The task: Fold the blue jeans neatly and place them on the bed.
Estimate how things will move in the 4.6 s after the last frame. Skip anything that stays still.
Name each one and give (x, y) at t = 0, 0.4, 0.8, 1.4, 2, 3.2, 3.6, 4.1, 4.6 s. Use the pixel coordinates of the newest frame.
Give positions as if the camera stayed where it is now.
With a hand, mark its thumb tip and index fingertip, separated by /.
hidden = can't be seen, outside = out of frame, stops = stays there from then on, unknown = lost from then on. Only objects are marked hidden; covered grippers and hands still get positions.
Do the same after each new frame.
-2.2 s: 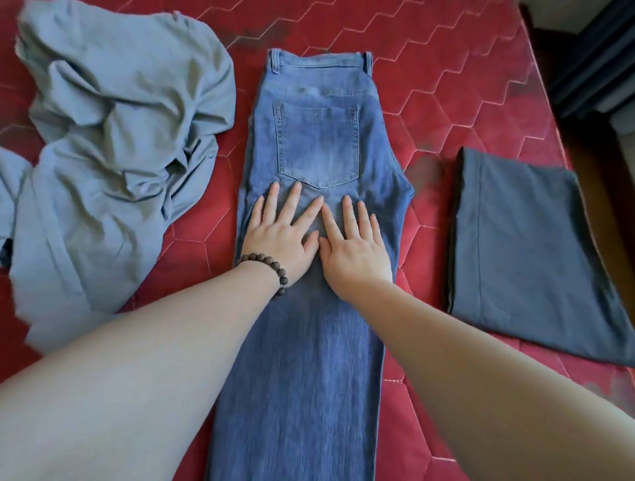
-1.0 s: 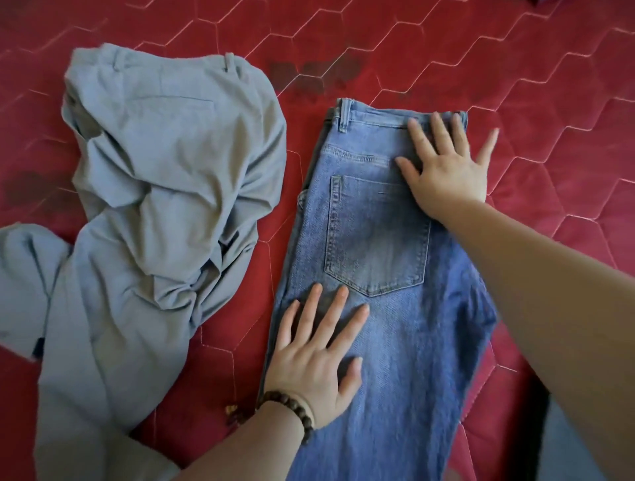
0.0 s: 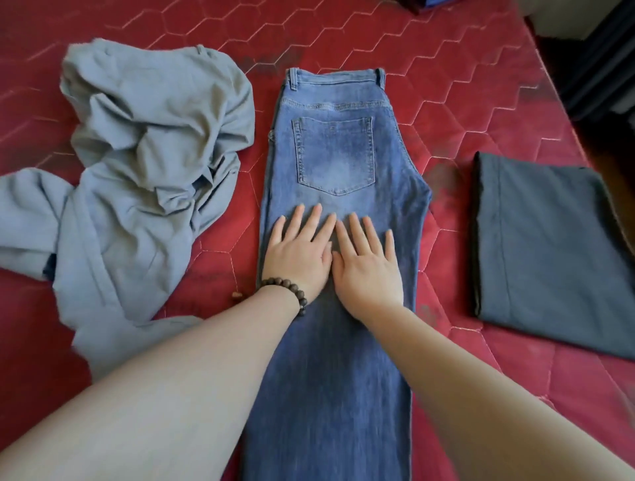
blue jeans: (335, 307) (335, 307) (335, 307) (335, 307) (345, 306) (339, 326) (342, 326) stops
left hand: (327, 244)/(330, 214) (324, 380)/(321, 330) outside outside outside outside (251, 452)/(246, 464) (260, 385)/(245, 372) (266, 376)/(258, 366)
right hand: (335, 251)/(340, 218) (337, 374)/(339, 329) outside outside outside outside (368, 475)/(370, 473) (340, 398)/(354, 380) (358, 378)/(361, 377)

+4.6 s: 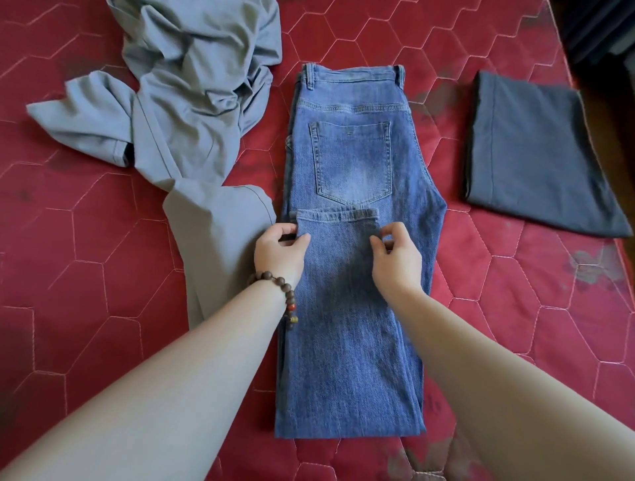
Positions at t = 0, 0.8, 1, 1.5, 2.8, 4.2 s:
blue jeans: (352, 253) (355, 246) (354, 244) (356, 245) (353, 300) (354, 291)
left hand: (306, 233)/(300, 227) (311, 248)/(311, 227) (307, 239)/(312, 212) (304, 371)/(306, 364) (287, 271)/(296, 263) (328, 440)/(318, 378)
right hand: (375, 236)/(377, 236) (365, 262)/(382, 259) (371, 272)/(385, 270) (381, 365)/(408, 376) (381, 286)/(383, 276) (341, 437)/(346, 383)

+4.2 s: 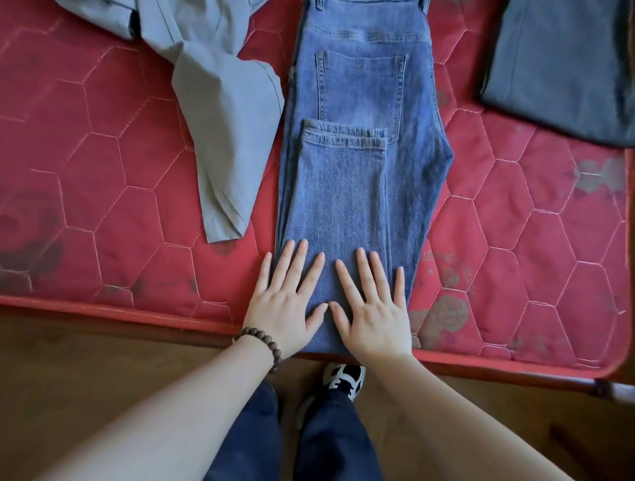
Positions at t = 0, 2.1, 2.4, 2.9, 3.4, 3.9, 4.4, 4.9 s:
blue jeans: (355, 178) (359, 166) (354, 148) (351, 167) (355, 158) (354, 125) stops
left hand: (321, 304)/(316, 255) (299, 168)/(305, 187) (297, 156)/(300, 173) (298, 190)/(304, 186) (304, 123)/(301, 139) (336, 119)/(333, 81) (331, 127)/(328, 88) (331, 196)/(335, 173)
right hand: (333, 302)/(341, 261) (406, 173)/(398, 202) (404, 181)/(409, 213) (398, 214)/(406, 225) (397, 137)/(402, 137) (344, 122)/(344, 86) (350, 126)/(361, 85) (344, 197)/(347, 169)

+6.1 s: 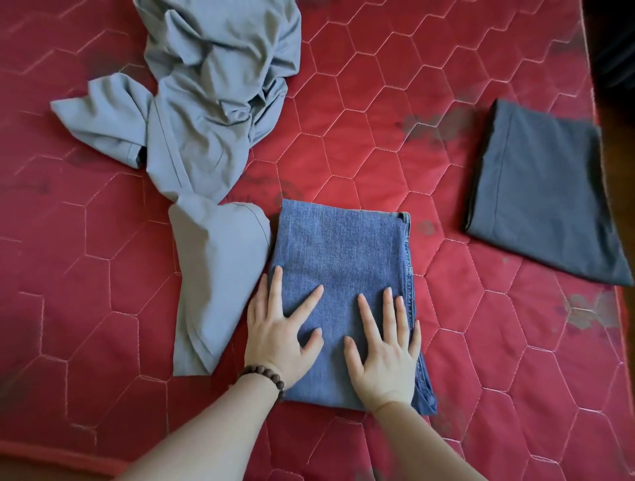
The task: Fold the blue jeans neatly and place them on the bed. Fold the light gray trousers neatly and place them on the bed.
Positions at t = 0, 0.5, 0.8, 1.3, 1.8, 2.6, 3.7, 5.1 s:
blue jeans: (345, 298) (381, 300) (522, 222) (537, 186) (544, 179) stops
light gray trousers: (203, 154) (203, 154) (203, 154) (203, 154) (203, 154) (203, 154) hidden (231, 156)
left hand: (315, 328)/(317, 285) (345, 272)/(349, 244) (491, 194)/(497, 163) (512, 176)/(514, 145) (534, 181)/(527, 152) (526, 203)/(519, 170) (522, 202)/(520, 168) (184, 225)/(175, 180)
right hand: (347, 336)/(361, 296) (421, 292)/(429, 246) (566, 221)/(592, 175) (574, 186)/(589, 163) (588, 190)/(600, 168) (517, 144)/(507, 118) (544, 220)/(559, 194) (180, 231)/(202, 188)

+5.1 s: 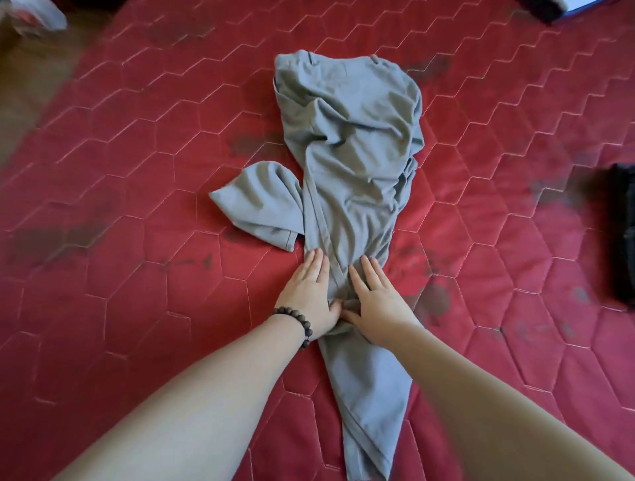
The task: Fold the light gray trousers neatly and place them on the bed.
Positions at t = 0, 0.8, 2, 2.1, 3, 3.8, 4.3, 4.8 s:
light gray trousers: (347, 218) (343, 259) (350, 309) (349, 319) hidden hidden hidden hidden
left hand: (339, 296)/(325, 251) (328, 279)/(303, 247) (333, 190)/(319, 216) (336, 197)/(329, 223) unknown
right hand: (337, 303)/(352, 258) (357, 282)/(365, 253) (394, 332)/(392, 330) (394, 323)/(394, 310) unknown

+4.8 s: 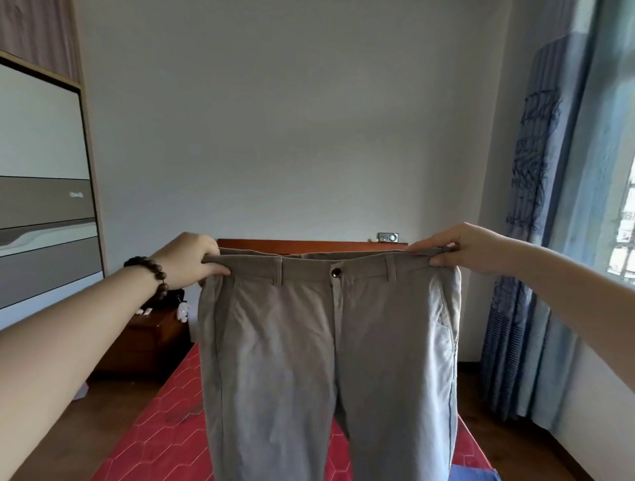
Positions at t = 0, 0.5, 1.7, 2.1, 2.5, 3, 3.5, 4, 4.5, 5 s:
light gray trousers: (332, 367) (321, 364) (298, 384) (273, 354) (245, 325) (215, 396) outside outside outside outside
left hand: (230, 268)/(216, 273) (229, 244)/(214, 246) (294, 265)/(287, 276) (266, 267)/(270, 250) (191, 211)/(203, 205) (161, 208)/(186, 198) outside outside outside outside
right hand: (430, 263)/(406, 248) (436, 275)/(421, 269) (305, 267)/(311, 273) (316, 220)/(321, 214) (280, 243)/(288, 235) (275, 314)/(285, 281) outside outside outside outside

